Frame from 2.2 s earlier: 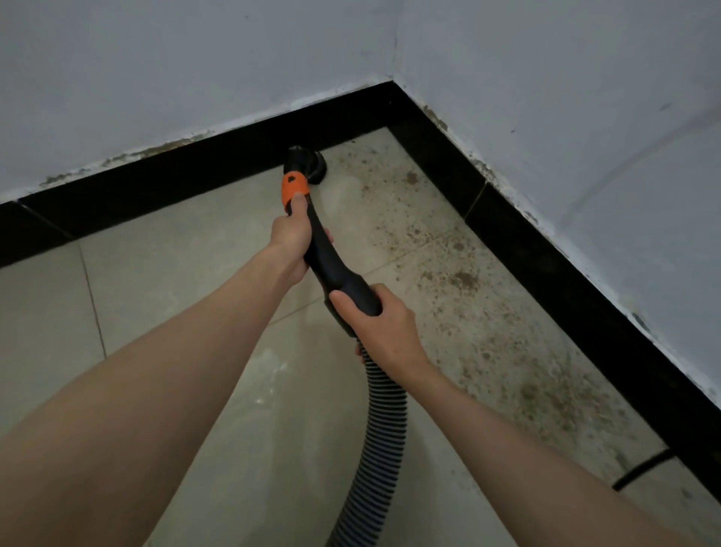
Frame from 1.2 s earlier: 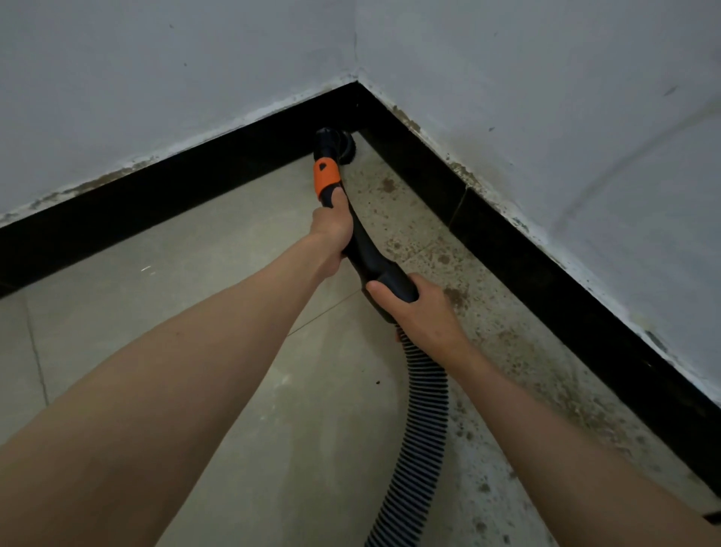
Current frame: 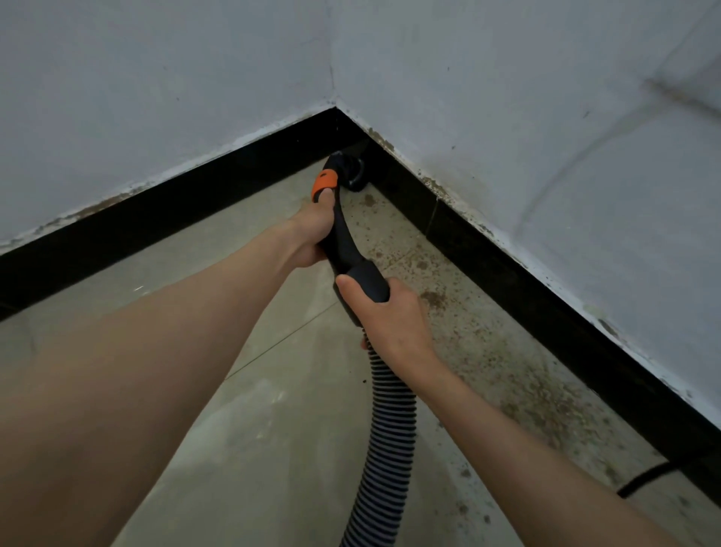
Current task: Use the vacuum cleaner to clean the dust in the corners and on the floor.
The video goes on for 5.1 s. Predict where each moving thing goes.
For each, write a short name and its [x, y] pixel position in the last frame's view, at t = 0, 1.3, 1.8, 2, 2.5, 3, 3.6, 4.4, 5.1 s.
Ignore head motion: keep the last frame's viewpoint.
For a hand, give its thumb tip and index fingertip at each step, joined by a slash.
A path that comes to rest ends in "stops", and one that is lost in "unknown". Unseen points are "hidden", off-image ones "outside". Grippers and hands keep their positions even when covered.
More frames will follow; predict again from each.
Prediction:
black and orange vacuum wand with brush nozzle and hose: [340, 237] [324, 229] [332, 231] [310, 241] [290, 267] [302, 264] [333, 231] [333, 274] [325, 308]
left hand: [331, 189]/[341, 214] [316, 177]/[322, 205] [328, 179]/[329, 198] [304, 190]/[307, 211] [272, 215]/[288, 236] [276, 210]/[291, 234] [315, 179]/[324, 203] [322, 216]/[328, 241] [303, 250]/[319, 271]
right hand: [341, 278]/[360, 297] [323, 267]/[340, 290] [329, 259]/[330, 295] [308, 272]/[316, 307] [293, 305]/[316, 332] [309, 298]/[331, 318] [335, 260]/[350, 277] [331, 316]/[346, 337] [337, 361]/[361, 372]

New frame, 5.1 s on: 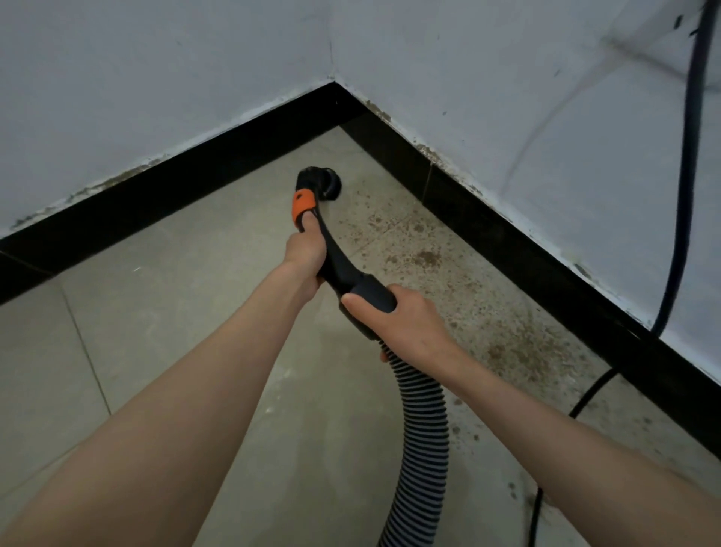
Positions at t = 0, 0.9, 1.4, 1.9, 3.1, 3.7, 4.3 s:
black and orange vacuum wand with brush nozzle and hose: [331, 259] [297, 274] [348, 308] [393, 277] [345, 346] [405, 288] [349, 306]
left hand: [310, 210]/[324, 233] [275, 225]/[290, 248] [319, 255]/[327, 277] [377, 223]/[380, 251] [322, 296]/[339, 313] [388, 242]/[390, 263] [335, 251]/[349, 277]
right hand: [345, 294]/[365, 311] [307, 315]/[333, 330] [361, 355]/[386, 372] [400, 323]/[415, 338] [347, 386]/[368, 395] [404, 319]/[415, 341] [353, 340]/[370, 359]

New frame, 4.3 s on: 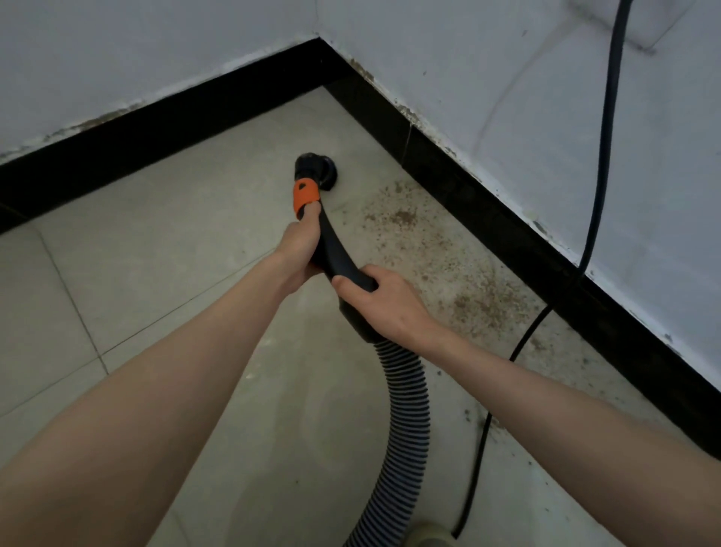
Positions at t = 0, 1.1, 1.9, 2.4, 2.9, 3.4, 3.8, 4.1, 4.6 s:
black and orange vacuum wand with brush nozzle and hose: [329, 248] [348, 190] [372, 184] [408, 237] [334, 313] [377, 317] [410, 281] [421, 260] [432, 283]
left hand: [317, 198]/[330, 226] [332, 141]/[346, 167] [358, 132]/[372, 158] [398, 179]/[402, 206] [317, 259]/[324, 282] [357, 265]/[362, 287] [392, 232]/[392, 254] [406, 213]/[405, 236] [420, 233]/[419, 255]
right hand: [332, 274]/[347, 293] [342, 220]/[359, 235] [371, 212]/[390, 226] [406, 274]/[425, 291] [344, 345]/[359, 358] [386, 350]/[398, 364] [418, 308]/[433, 330] [427, 286]/[437, 305] [436, 314]/[454, 338]

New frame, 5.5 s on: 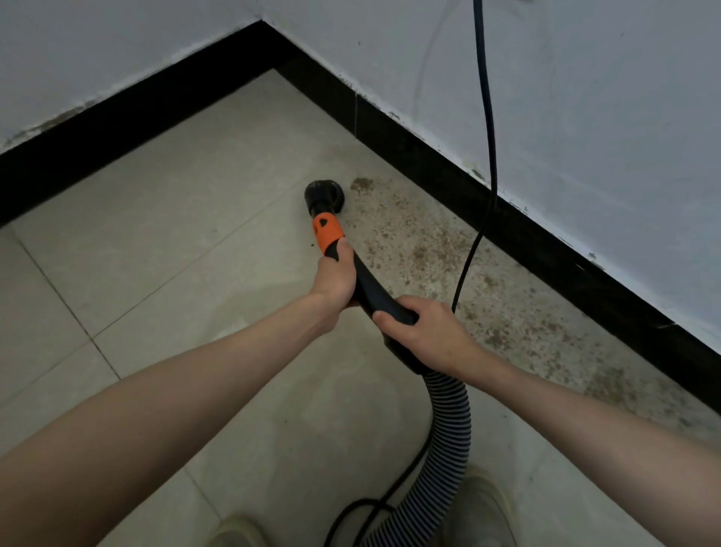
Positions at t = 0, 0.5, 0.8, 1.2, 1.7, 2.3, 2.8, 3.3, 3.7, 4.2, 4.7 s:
black and orange vacuum wand with brush nozzle and hose: [364, 284] [384, 240] [385, 243] [369, 255] [294, 284] [264, 326] [228, 367] [265, 313] [259, 253] [288, 237] [224, 302]
left hand: [340, 239]/[344, 262] [369, 194]/[375, 221] [375, 197]/[379, 223] [370, 208]/[374, 239] [311, 236]/[310, 259] [282, 280]/[273, 295] [249, 315]/[241, 330] [281, 265]/[268, 283] [268, 211]/[257, 226] [295, 195]/[297, 212] [226, 261]/[236, 281]
right hand: [372, 311]/[389, 328] [385, 262]/[398, 285] [383, 266]/[399, 286] [359, 281]/[369, 299] [328, 293]/[320, 310] [279, 246]/[283, 251] [248, 279]/[251, 283] [281, 232]/[279, 239] [295, 224]/[291, 230] [277, 271]/[276, 276] [251, 306]/[245, 325]

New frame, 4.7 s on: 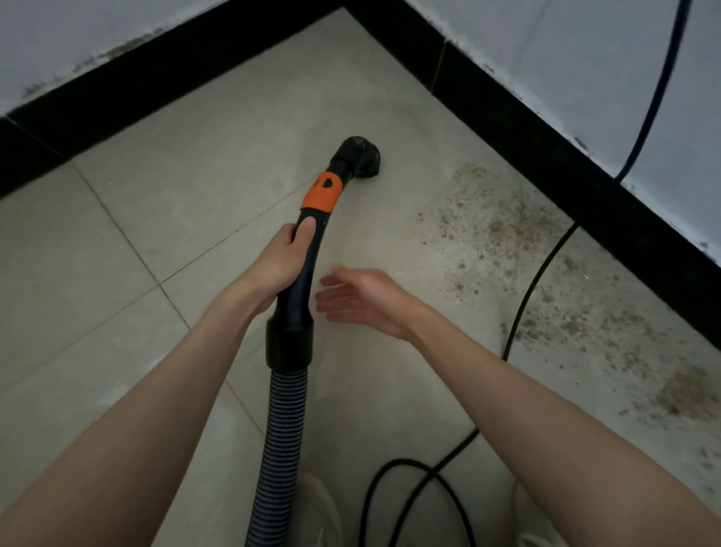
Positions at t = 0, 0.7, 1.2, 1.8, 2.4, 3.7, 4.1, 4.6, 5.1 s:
black and orange vacuum wand with brush nozzle and hose: [302, 259] [181, 340] [275, 355] [303, 351] [327, 303] [398, 217] [385, 224] [371, 240] [347, 267]
left hand: [310, 215]/[314, 238] [166, 303]/[184, 321] [284, 320]/[287, 337] [320, 320]/[318, 343] [350, 269]/[344, 293] [423, 179]/[421, 205] [414, 186]/[410, 214] [399, 206]/[393, 234] [375, 231]/[371, 258]
right hand: [331, 266]/[319, 285] [160, 264]/[178, 267] [299, 255]/[294, 270] [351, 260]/[339, 277] [373, 216]/[367, 233] [445, 146]/[438, 161] [438, 155]/[433, 168] [427, 173]/[420, 186] [403, 192]/[398, 205]

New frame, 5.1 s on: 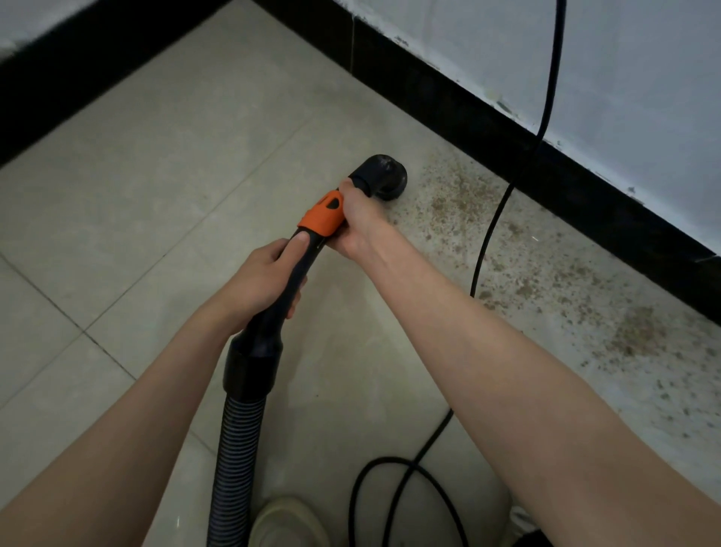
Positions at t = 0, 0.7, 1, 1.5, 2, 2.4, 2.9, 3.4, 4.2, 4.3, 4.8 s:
black and orange vacuum wand with brush nozzle and hose: [288, 274] [259, 341] [244, 371] [231, 315] [261, 408] [276, 394] [296, 320] [315, 273] [350, 223] [353, 221] [367, 225]
left hand: [306, 231]/[310, 261] [275, 298]/[279, 328] [254, 329]/[262, 355] [234, 272]/[240, 301] [274, 369]/[276, 398] [292, 355]/[289, 385] [314, 278]/[312, 310] [330, 226]/[332, 260] [368, 176]/[367, 212] [372, 174]/[370, 209] [395, 179]/[388, 213]
right hand: [334, 184]/[332, 198] [308, 237]/[304, 253] [284, 258]/[281, 275] [256, 206]/[254, 224] [308, 297]/[299, 311] [324, 288]/[316, 305] [343, 226]/[337, 243] [352, 181]/[349, 200] [382, 140]/[379, 159] [386, 138]/[382, 157] [414, 148]/[405, 166]

